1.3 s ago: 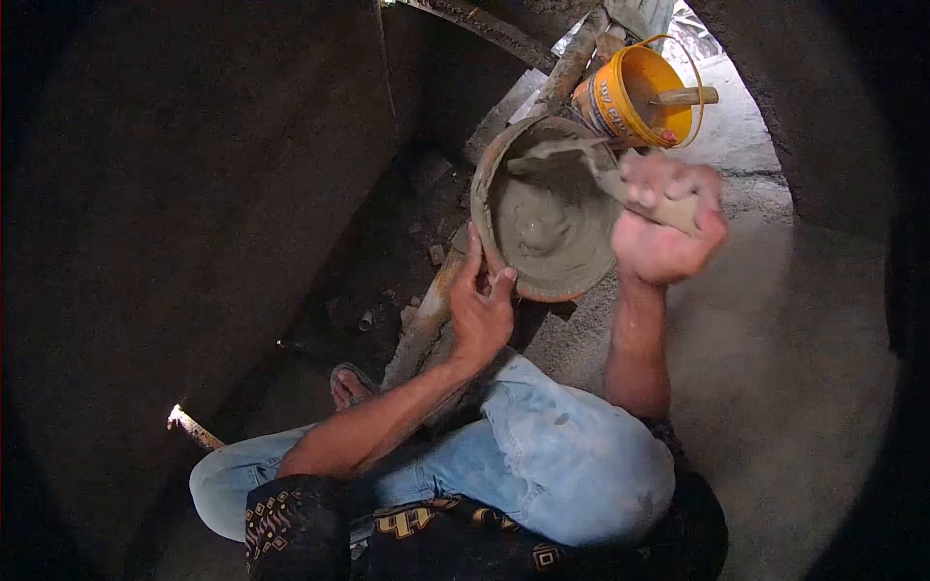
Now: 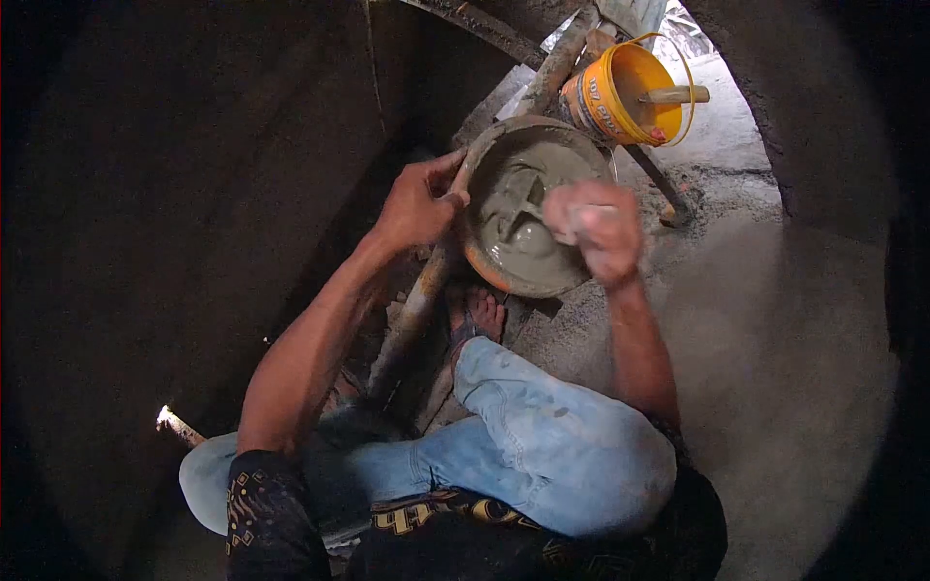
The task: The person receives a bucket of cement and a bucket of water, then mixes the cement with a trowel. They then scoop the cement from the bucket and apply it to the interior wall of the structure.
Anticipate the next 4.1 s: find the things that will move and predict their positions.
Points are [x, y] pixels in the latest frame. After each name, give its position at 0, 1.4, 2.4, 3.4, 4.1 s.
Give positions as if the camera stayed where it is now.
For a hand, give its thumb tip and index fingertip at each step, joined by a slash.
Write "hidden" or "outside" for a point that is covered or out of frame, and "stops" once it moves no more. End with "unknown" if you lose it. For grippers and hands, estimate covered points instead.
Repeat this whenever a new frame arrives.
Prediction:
wooden-handled trowel: [541, 212] [578, 230] [552, 166] [516, 206] [566, 208]
left hand: [465, 194]/[469, 152] [466, 191]/[483, 147] [484, 265]/[457, 229] [465, 222]/[459, 182] [468, 193]/[479, 154]
right hand: [588, 214]/[578, 230] [631, 225]/[617, 242] [642, 175]/[615, 169] [563, 187]/[564, 214] [636, 209]/[618, 224]

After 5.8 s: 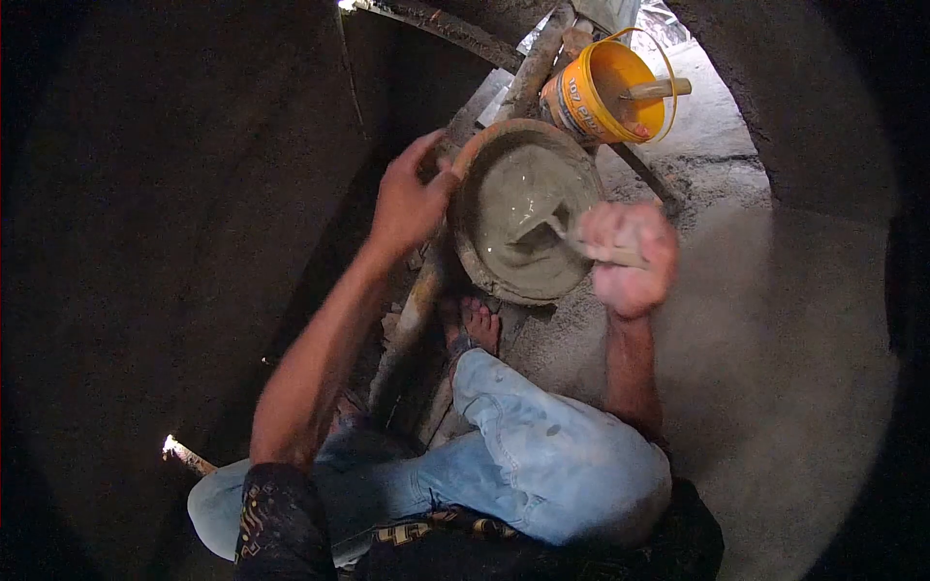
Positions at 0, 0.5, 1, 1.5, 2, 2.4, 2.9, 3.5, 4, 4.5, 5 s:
wooden-handled trowel: [567, 237] [561, 171] [496, 191] [507, 206] [536, 221] [560, 221] [552, 224] [581, 194] [497, 199] [528, 221] [543, 229]
left hand: [458, 179]/[453, 147] [499, 287]/[454, 243] [476, 259]/[449, 201] [466, 216]/[477, 162] [471, 196]/[490, 152] [470, 173]/[497, 140] [472, 179]/[490, 140] [492, 291]/[446, 249] [468, 258]/[455, 207] [458, 215]/[480, 170] [458, 214]/[479, 167]
right hand: [653, 233]/[626, 239] [666, 166]/[632, 171] [524, 141]/[523, 173] [542, 186]/[552, 210] [588, 203]/[583, 228] [644, 218]/[617, 232] [632, 211]/[606, 223] [696, 208]/[661, 206] [543, 168]/[533, 196] [565, 201]/[568, 226] [595, 211]/[586, 234]

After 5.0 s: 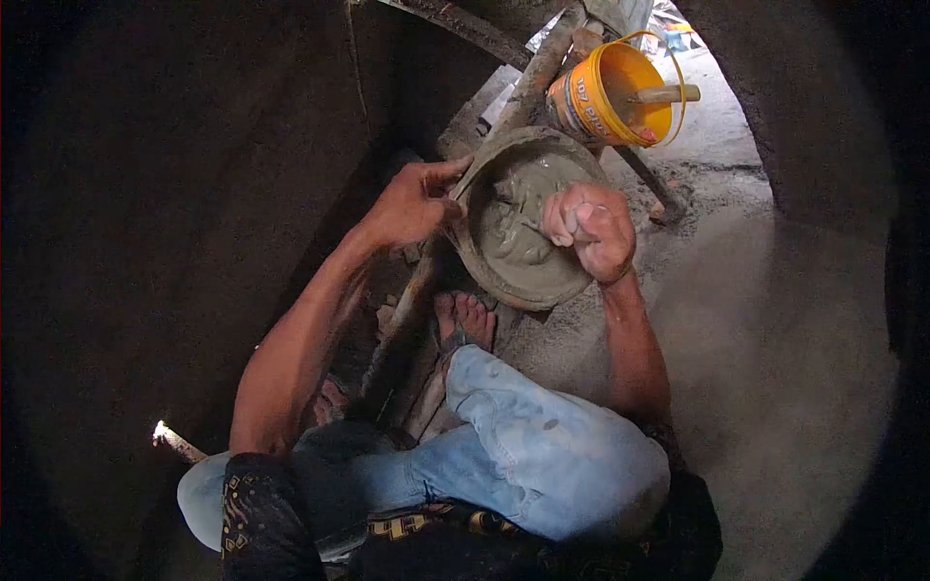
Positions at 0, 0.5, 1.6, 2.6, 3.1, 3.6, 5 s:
cement mixing bucket: [529, 218] [534, 218] [529, 218] [543, 223] [548, 226] [538, 221] [537, 226]
wooden-handled trowel: [545, 229] [581, 235] [537, 187] [558, 224] [581, 237] [598, 238] [517, 213]
left hand: [459, 210]/[482, 163] [468, 191]/[500, 151] [495, 283]/[462, 241] [482, 206]/[496, 163] [493, 202]/[507, 158] [486, 171]/[499, 141] [473, 218]/[472, 178]
right hand: [599, 214]/[588, 237] [655, 236]/[630, 247] [616, 182]/[587, 189] [614, 211]/[607, 238] [646, 237]/[625, 258] [700, 256]/[661, 262] [534, 179]/[552, 201]

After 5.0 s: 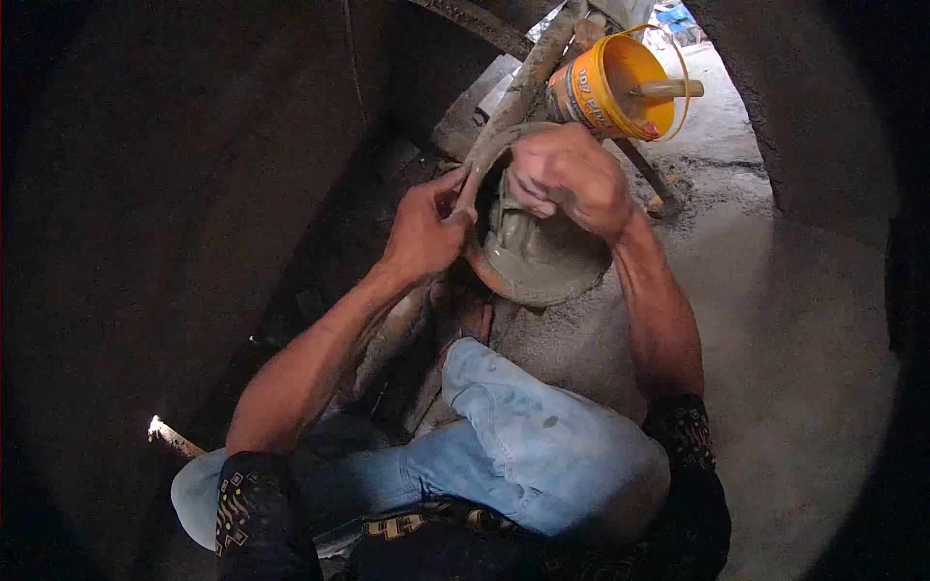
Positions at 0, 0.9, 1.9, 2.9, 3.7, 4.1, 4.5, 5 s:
wooden-handled trowel: [520, 203] [593, 244] [630, 210] [522, 166] [606, 261] [580, 255] [572, 249] [632, 212]
left hand: [472, 208]/[472, 168] [476, 216]/[475, 172] [491, 269]/[467, 233] [502, 270]/[488, 261] [501, 273]/[488, 262] [499, 274]/[486, 266] [489, 250]/[479, 236] [504, 287]/[489, 270]
right hand: [539, 169]/[556, 192] [676, 272]/[656, 287] [766, 258]/[727, 247] [499, 81]/[505, 105] [700, 276]/[673, 290] [656, 253]/[635, 261] [638, 244]/[617, 244] [719, 239]/[702, 232]

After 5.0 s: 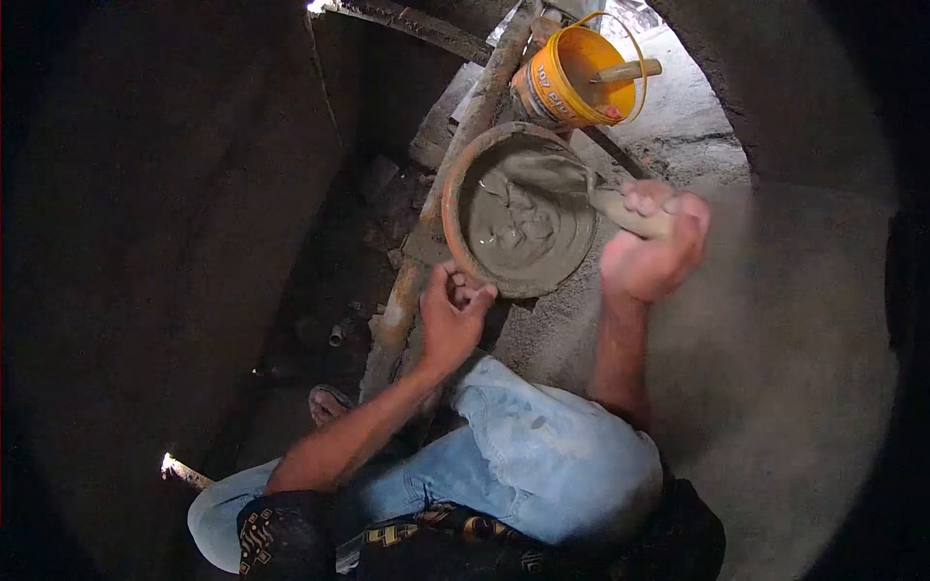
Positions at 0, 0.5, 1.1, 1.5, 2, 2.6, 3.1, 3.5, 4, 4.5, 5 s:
wooden-handled trowel: [597, 193] [572, 181] [543, 252] [553, 247] [567, 237] [549, 219] [571, 207] [566, 218] [547, 228] [586, 246] [618, 201]
left hand: [488, 285]/[471, 270] [490, 281]/[477, 275] [488, 284]/[477, 276] [479, 275]/[467, 264] [475, 264]/[463, 250] [473, 266]/[462, 248] [471, 271]/[462, 254] [486, 284]/[445, 246] [471, 256]/[443, 200] [463, 217]/[457, 169] [492, 272]/[453, 233]
right hand: [687, 205]/[669, 202] [612, 133]/[614, 147] [572, 255]/[576, 259] [614, 250]/[600, 255] [637, 219]/[617, 230] [601, 203]/[588, 210] [625, 201]/[611, 207] [626, 213]/[612, 218] [600, 227]/[592, 240] [650, 268]/[636, 266] [728, 216]/[709, 222]

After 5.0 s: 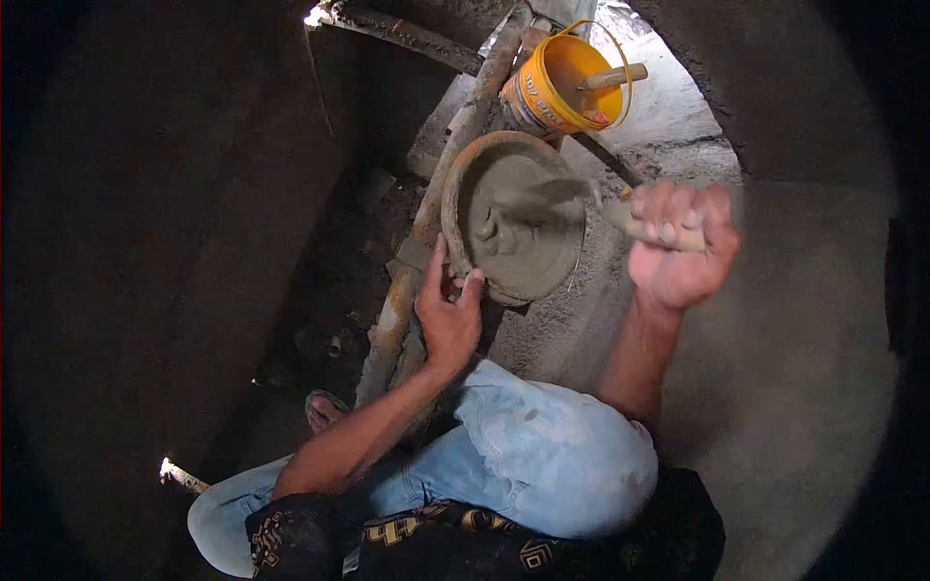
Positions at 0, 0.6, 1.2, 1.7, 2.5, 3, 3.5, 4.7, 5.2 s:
wooden-handled trowel: [602, 203] [499, 194] [524, 226] [543, 237] [536, 252] [536, 252] [536, 252] [532, 247] [577, 223]
left hand: [480, 277]/[443, 239] [459, 216]/[450, 178] [477, 188]/[477, 158] [462, 213]/[445, 183] [484, 403]/[495, 374] [473, 391]/[477, 376] [453, 365]/[464, 348] [472, 287]/[450, 259] [483, 287]/[451, 247]
right hand: [707, 210]/[689, 217] [533, 170]/[525, 184] [579, 226]/[575, 238] [601, 238]/[589, 251] [615, 84]/[612, 92] [540, 70]/[537, 73] [555, 138]/[547, 157] [550, 247]/[552, 226] [629, 240]/[615, 212]

